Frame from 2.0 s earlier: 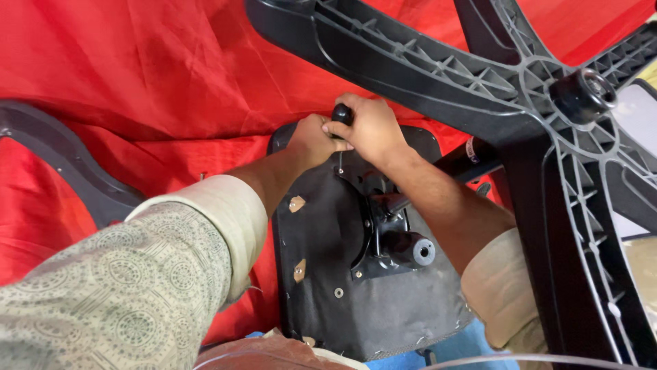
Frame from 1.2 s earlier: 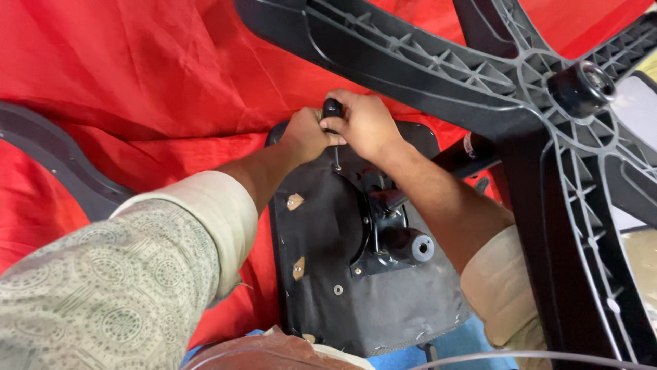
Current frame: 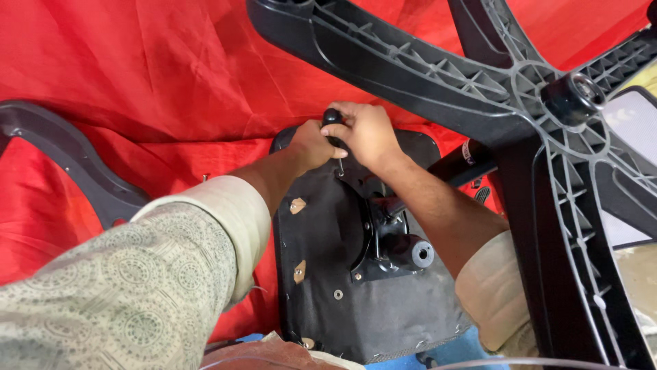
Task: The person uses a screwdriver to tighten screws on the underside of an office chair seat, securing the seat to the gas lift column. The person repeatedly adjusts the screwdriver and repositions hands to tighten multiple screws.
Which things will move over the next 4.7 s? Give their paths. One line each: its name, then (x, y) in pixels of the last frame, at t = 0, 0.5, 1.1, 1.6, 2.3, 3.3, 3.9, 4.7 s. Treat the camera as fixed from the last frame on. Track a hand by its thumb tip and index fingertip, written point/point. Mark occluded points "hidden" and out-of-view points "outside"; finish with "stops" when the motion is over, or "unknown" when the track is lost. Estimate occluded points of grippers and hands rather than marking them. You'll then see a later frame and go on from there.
black-handled screwdriver: (335, 136) (340, 135) (334, 136) (343, 135) (347, 131) (350, 129) (347, 134) (341, 137)
left hand: (344, 154)/(339, 138) (346, 151)/(339, 137) (342, 148)/(337, 140) (348, 152)/(337, 145) (352, 151)/(338, 141) (358, 143)/(343, 139) (357, 149)/(344, 139) (346, 153)/(340, 143)
right hand: (326, 132)/(330, 107) (332, 132)/(327, 109) (330, 130)/(321, 96) (332, 137)/(339, 117) (336, 130)/(345, 113) (342, 127)/(348, 111) (339, 141)/(341, 123) (336, 137)/(334, 119)

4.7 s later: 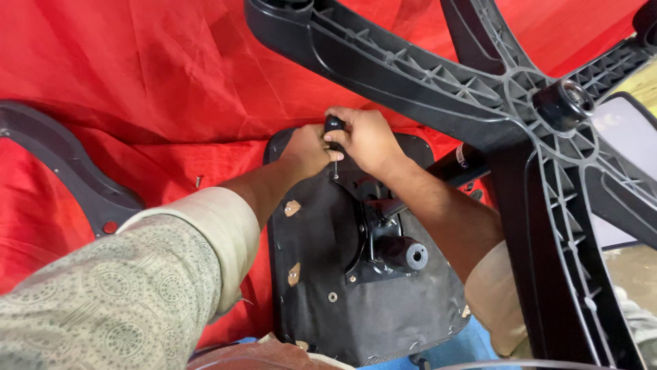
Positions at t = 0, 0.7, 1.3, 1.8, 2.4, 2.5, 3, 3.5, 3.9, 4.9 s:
black-handled screwdriver: (335, 139) (336, 140) (338, 132) (338, 134) (345, 136) (344, 138) (338, 140) (333, 142) (338, 141) (319, 145)
left hand: (340, 155)/(333, 145) (339, 155)/(336, 147) (344, 148)/(337, 142) (343, 148)/(338, 139) (349, 156)/(332, 146) (352, 158)/(337, 147) (342, 156)/(337, 145) (340, 155)/(333, 147) (342, 156)/(335, 148) (329, 155)/(322, 151)
right hand: (329, 138)/(327, 121) (328, 146)/(324, 121) (333, 132)/(326, 111) (329, 138)/(330, 118) (334, 137)/(349, 122) (333, 136)/(349, 123) (329, 141)/(332, 123) (330, 136)/(329, 104) (327, 137)/(332, 118) (319, 137)/(313, 109)

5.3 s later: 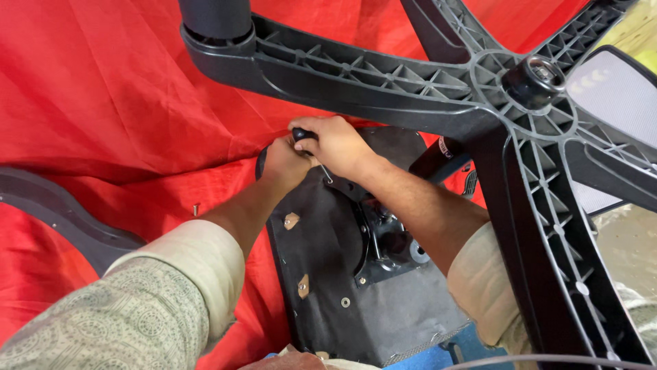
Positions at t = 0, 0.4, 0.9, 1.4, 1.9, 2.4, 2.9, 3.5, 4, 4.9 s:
black-handled screwdriver: (309, 149) (313, 142) (318, 137) (325, 140) (330, 138) (328, 137) (329, 134) (328, 135) (332, 134) (328, 139)
left hand: (320, 159)/(311, 150) (324, 156)/(316, 148) (320, 151)/(318, 139) (332, 155)/(324, 145) (336, 153)/(324, 145) (336, 155)/(324, 150) (330, 150)/(325, 142) (331, 152)/(322, 149) (332, 152)/(327, 145) (338, 154)/(330, 145)
right hand: (298, 149)/(292, 132) (304, 147)/(297, 117) (317, 133)/(308, 111) (319, 139)/(308, 110) (319, 140)/(318, 119) (318, 141)/(319, 118) (321, 133)/(322, 116) (318, 137)/(322, 122) (325, 137)/(324, 115) (320, 138)/(313, 118)

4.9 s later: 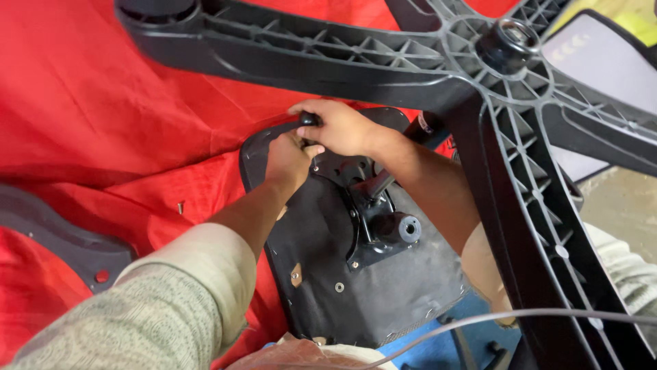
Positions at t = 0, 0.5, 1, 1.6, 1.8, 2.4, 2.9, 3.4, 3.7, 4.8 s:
black-handled screwdriver: (309, 134) (304, 132) (300, 133) (301, 132) (300, 132) (304, 131) (299, 131) (296, 130) (299, 131) (304, 130)
left hand: (321, 148)/(312, 140) (309, 146)/(309, 135) (308, 149)/(307, 140) (310, 146)/(302, 141) (311, 145)/(303, 138) (316, 146)/(306, 139) (312, 147)/(305, 133) (309, 145)/(307, 135) (312, 147)/(303, 136) (319, 150)/(301, 142)
right hand: (300, 134)/(292, 113) (291, 135)/(290, 120) (293, 139)/(288, 124) (288, 138)/(289, 124) (288, 132)/(283, 116) (291, 130)/(293, 120) (289, 132)/(294, 114) (292, 125)/(279, 100) (287, 133)/(288, 119) (295, 130)/(288, 108)

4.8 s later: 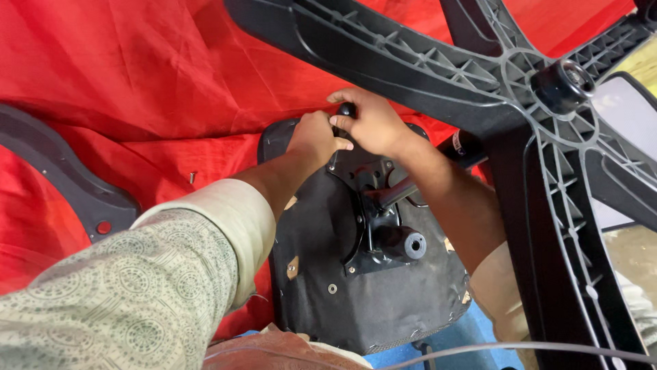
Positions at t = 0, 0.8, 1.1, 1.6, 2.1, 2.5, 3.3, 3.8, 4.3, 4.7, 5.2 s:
right hand: (335, 123)/(333, 100) (337, 127)/(340, 107) (340, 126)/(347, 123) (337, 134)/(341, 122) (332, 128)/(331, 110) (331, 129)/(345, 120) (333, 121)/(338, 104) (332, 123)/(345, 104) (346, 117)/(341, 98) (343, 118)/(334, 98) (340, 122)/(327, 105)

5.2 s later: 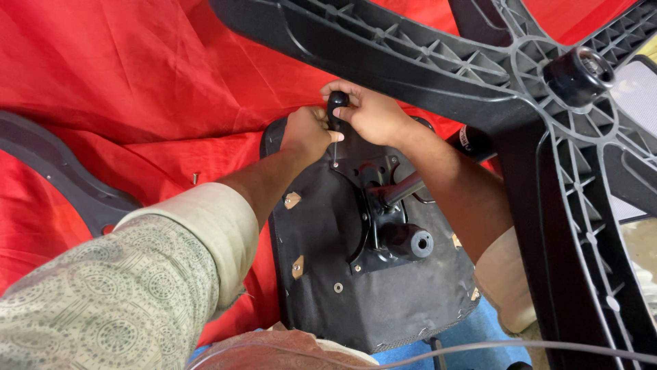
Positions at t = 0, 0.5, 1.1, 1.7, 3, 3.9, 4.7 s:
black-handled screwdriver: (337, 119) (335, 120) (334, 123) (332, 124) (341, 134) (338, 133) (343, 138)
left hand: (340, 138)/(331, 129) (343, 141)/(333, 129) (340, 138)/(337, 127) (341, 137)/(331, 131) (317, 173)/(330, 154) (346, 142)/(335, 148) (346, 144)/(338, 139)
right hand: (337, 113)/(323, 96) (333, 118)/(327, 99) (329, 118)/(324, 98) (324, 120)/(324, 94) (334, 138)/(336, 111) (340, 133)/(340, 102) (339, 139)/(342, 112)

